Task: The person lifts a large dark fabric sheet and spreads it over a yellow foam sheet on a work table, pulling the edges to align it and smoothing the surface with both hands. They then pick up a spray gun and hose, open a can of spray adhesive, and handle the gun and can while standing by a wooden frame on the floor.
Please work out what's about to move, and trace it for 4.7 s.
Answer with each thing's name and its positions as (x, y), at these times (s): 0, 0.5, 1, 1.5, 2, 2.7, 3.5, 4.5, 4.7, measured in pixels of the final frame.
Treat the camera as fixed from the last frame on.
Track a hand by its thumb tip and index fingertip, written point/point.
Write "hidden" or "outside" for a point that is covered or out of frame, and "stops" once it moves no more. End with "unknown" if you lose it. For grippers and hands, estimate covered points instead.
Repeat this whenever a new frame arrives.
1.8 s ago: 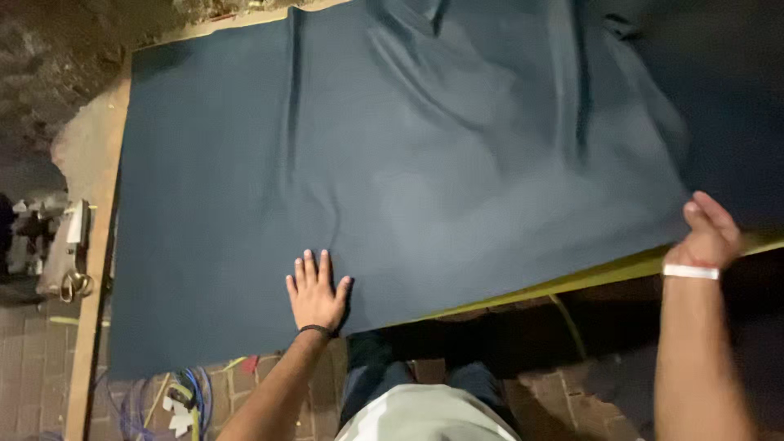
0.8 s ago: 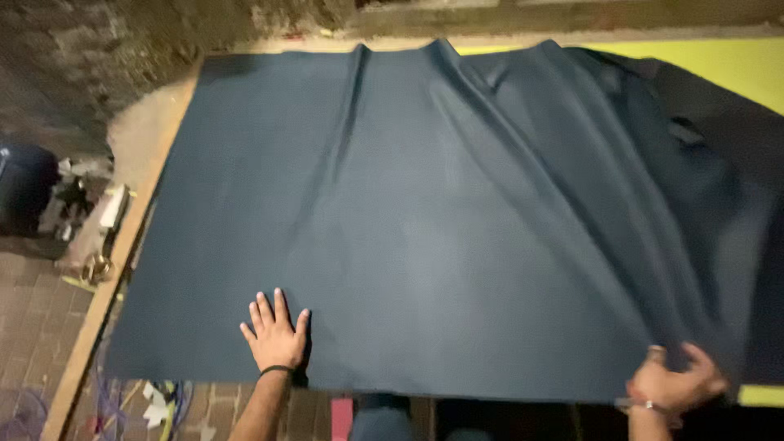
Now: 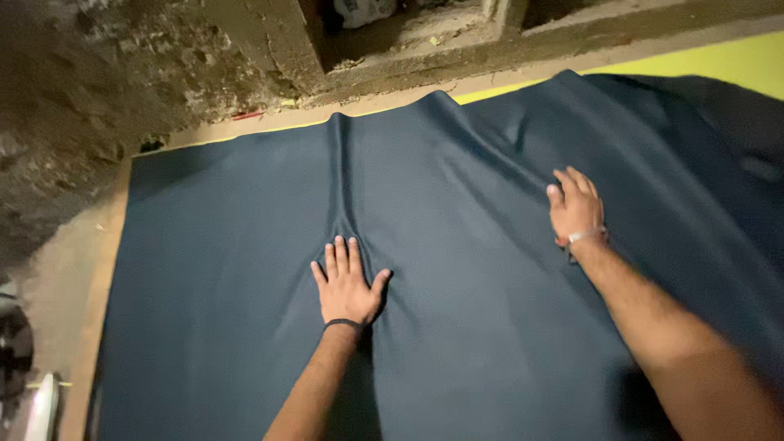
large dark blue fabric sheet: (466, 269) (426, 255) (426, 253) (429, 243) (426, 246) (440, 248) (435, 247) (522, 271) (534, 287)
left hand: (385, 269)/(347, 239) (318, 252)/(296, 227) (327, 225)/(305, 202) (321, 227)/(299, 204) (322, 230)/(294, 205) (348, 141)/(336, 128) (366, 150)/(354, 123) (496, 317)/(480, 273) (512, 356)/(497, 307)
right hand: (546, 192)/(559, 170) (484, 130)/(491, 104) (500, 128)/(506, 115) (540, 60)/(545, 61) (525, 95)/(537, 92) (535, 86)/(540, 86) (524, 93)/(528, 94) (586, 314)/(633, 279) (631, 342)/(682, 316)

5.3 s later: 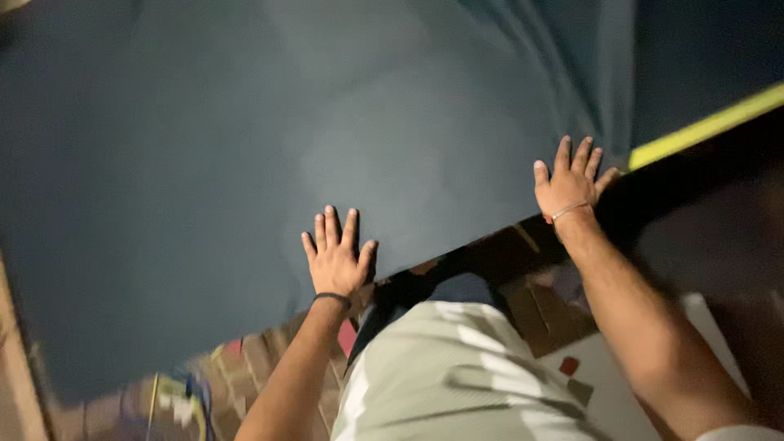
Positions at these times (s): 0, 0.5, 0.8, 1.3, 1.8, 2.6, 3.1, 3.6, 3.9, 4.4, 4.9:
large dark blue fabric sheet: (392, 123) (351, 104) (331, 93) (320, 119) (289, 117) (280, 111) (272, 113) (275, 118) (281, 111) (307, 107) (304, 110)
left hand: (371, 242)/(349, 212) (350, 243)/(311, 233) (364, 196)/(335, 172) (221, 119)/(184, 105) (115, 90)/(72, 92) (27, 78)/(9, 84) (86, 82)/(59, 72) (146, 70)/(110, 52) (221, 112)/(179, 90) (246, 212)/(207, 201) (300, 246)/(264, 237)
right hand: (532, 166)/(563, 137) (409, 173)/(405, 135) (360, 151)/(354, 115) (252, 97)/(253, 47) (228, 43)/outside (239, 30)/outside (238, 35)/outside (237, 28)/outside (227, 12)/outside (280, 177)/(256, 155) (331, 249)/(302, 232)

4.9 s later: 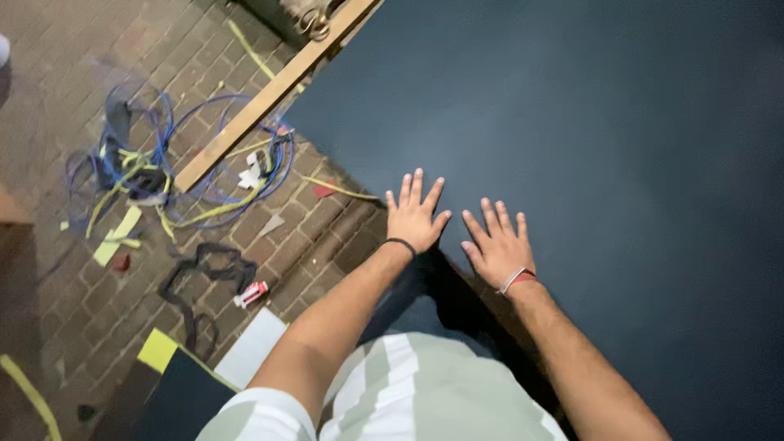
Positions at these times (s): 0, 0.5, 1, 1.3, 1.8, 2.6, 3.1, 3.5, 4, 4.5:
large dark blue fabric sheet: (588, 159) (612, 215) (630, 163) (656, 174) (671, 198) (656, 215) (627, 229) (619, 222) (602, 220) (653, 236)
left hand: (448, 214)/(439, 178) (437, 214)/(439, 190) (521, 266)/(548, 234) (555, 340)/(591, 320) (606, 321)/(628, 285) (625, 292)/(633, 248) (628, 384)/(617, 335) (662, 419)/(651, 404) (594, 384)/(563, 384) outside
right hand: (464, 244)/(465, 211) (488, 283)/(480, 272) (485, 382)/(497, 381) (485, 425)/(493, 420) outside outside outside outside outside outside

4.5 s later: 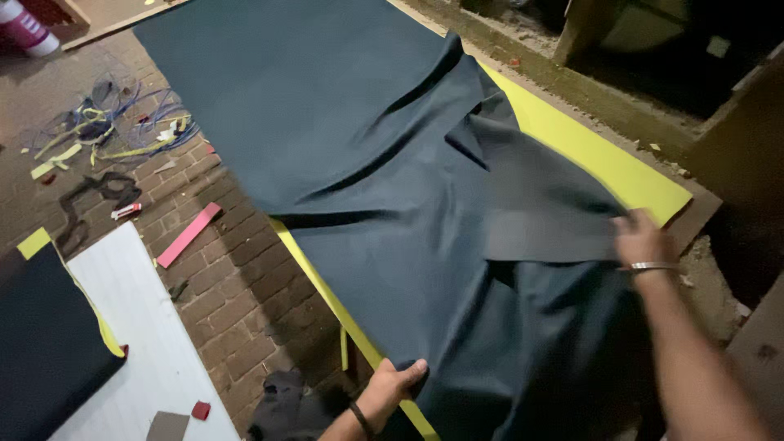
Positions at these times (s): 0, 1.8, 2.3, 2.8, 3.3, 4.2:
large dark blue fabric sheet: (392, 178) (456, 260) (403, 200) (405, 188) (404, 183) (434, 205)
left hand: (424, 365)/(424, 374) outside (370, 271)/(353, 239) (492, 251)/(484, 215) (512, 255)/(507, 220) (563, 240)/(566, 205)
right hand: (617, 224)/(631, 218) (744, 362)/(776, 364) (650, 337)/(694, 330) (632, 242)/(672, 245) (659, 236)/(665, 246) (702, 265)/(718, 265)

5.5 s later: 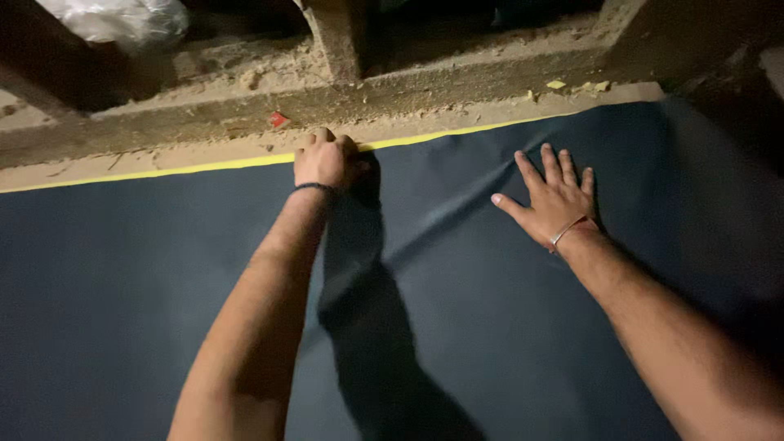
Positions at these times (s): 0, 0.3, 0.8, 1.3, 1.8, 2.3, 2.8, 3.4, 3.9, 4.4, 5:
large dark blue fabric sheet: (355, 294) (358, 290) (420, 283) (422, 284) (388, 303) (359, 328) (433, 377) (334, 331) (392, 299) (385, 300) (271, 312)
left hand: (358, 163)/(352, 148) (352, 147)/(343, 148) (463, 214)/(445, 173) (429, 191)/(411, 156) (512, 356)/(493, 297) outside outside (351, 415)/(330, 357) (570, 430)/(559, 357) outside (332, 367)/(307, 322)
right hand: (496, 199)/(522, 154) (496, 198)/(531, 149) (472, 166)/(489, 120) (532, 170)/(572, 133) (550, 330)/(603, 288) outside outside outside outside outside (382, 396)/(381, 337)

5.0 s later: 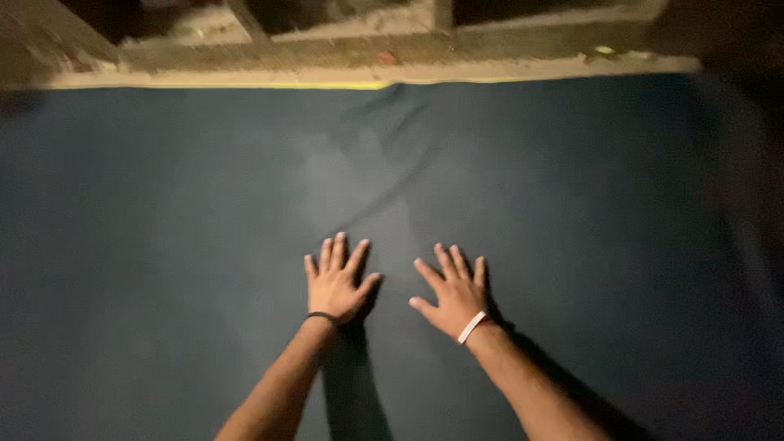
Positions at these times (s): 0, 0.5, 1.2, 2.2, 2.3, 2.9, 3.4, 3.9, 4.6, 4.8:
large dark blue fabric sheet: (343, 220) (356, 222) (350, 223) (316, 212) (328, 210) (273, 213) (246, 205) (242, 202) (281, 264) (289, 268)
left hand: (382, 272)/(366, 237) (395, 134)/(381, 104) (295, 169)/(284, 138) (281, 146)/(269, 113) (285, 214)/(291, 176) (218, 106)/(211, 83) (176, 130)/(174, 102) (173, 213)/(169, 179) (218, 326)/(219, 284) (228, 351)/(231, 308)
right hand: (418, 299)/(424, 257) (416, 144)/(436, 108) (435, 114)/(454, 82) (377, 116)/(388, 88) (384, 114)/(393, 87) (222, 150)/(235, 113) (262, 124)/(273, 96) (276, 120)/(294, 96) (232, 315)/(247, 279) (236, 358)/(252, 322)

